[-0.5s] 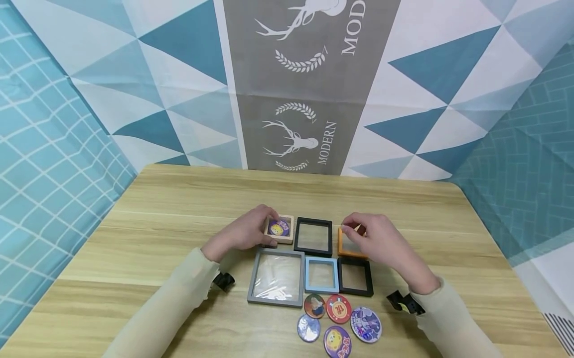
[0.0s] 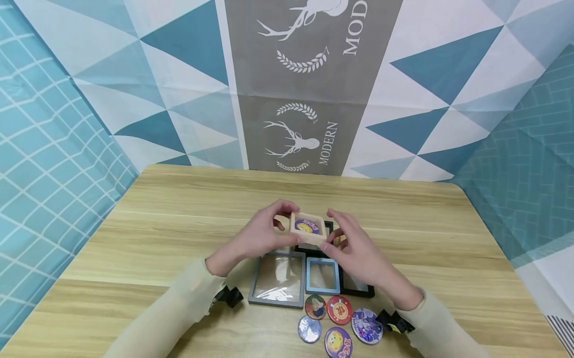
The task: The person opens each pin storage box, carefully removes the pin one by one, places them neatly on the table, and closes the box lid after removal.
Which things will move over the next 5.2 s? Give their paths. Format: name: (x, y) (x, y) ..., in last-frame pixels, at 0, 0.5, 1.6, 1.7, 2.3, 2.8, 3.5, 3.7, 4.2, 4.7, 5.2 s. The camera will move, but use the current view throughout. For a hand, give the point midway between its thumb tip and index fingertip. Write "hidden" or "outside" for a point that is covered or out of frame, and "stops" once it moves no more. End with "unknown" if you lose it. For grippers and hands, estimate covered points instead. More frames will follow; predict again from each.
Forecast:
beige square pin box: (308, 229) (317, 230) (317, 231) (317, 231) (318, 235) (318, 236) (306, 238) (305, 238) (310, 246) (310, 246) (305, 240)
small purple pin with yellow cartoon face: (308, 227) (316, 228) (317, 229) (317, 229) (318, 233) (317, 236) (306, 245) (305, 245) (309, 253) (310, 259) (317, 262)
left hand: (295, 226) (304, 231) (305, 233) (305, 233) (307, 239) (306, 237) (296, 221) (295, 222) (297, 230) (298, 229) (294, 225)
right hand: (319, 228) (320, 228) (321, 228) (321, 228) (320, 230) (317, 230) (317, 232) (317, 238) (310, 255) (314, 259) (319, 262)

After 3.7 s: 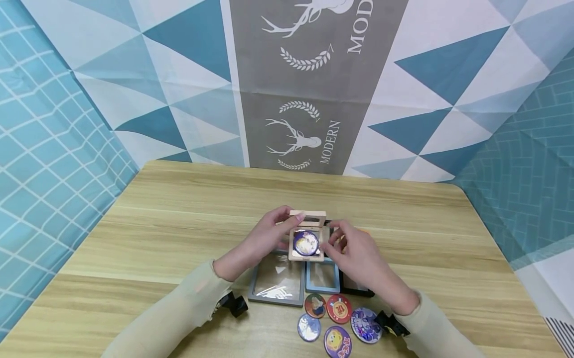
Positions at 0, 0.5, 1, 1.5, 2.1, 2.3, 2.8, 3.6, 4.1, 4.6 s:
beige square pin box: (307, 237) (311, 245) (311, 245) (306, 239) (305, 240) (306, 240) (306, 241) (306, 239) (315, 235) (318, 238)
small purple pin with yellow cartoon face: (306, 244) (310, 252) (311, 258) (319, 261) (311, 296) (299, 309) (287, 324) (282, 324) stops
left hand: (296, 221) (298, 229) (300, 228) (296, 223) (294, 223) (295, 224) (295, 224) (296, 226) (301, 240) (307, 233)
right hand: (318, 237) (311, 254) (316, 257) (320, 261) (308, 295) (301, 308) (287, 336) (329, 257) (330, 232) (327, 230)

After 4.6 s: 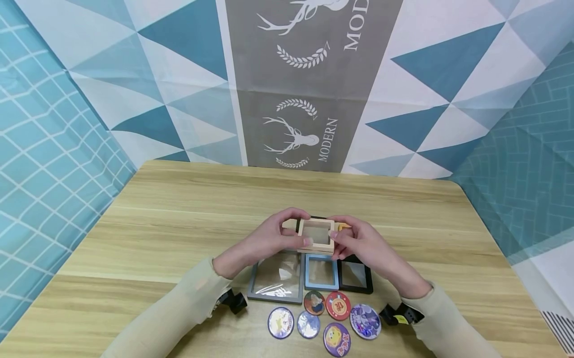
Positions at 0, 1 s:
beige square pin box: (317, 236) (286, 219)
left hand: (305, 231) (274, 213)

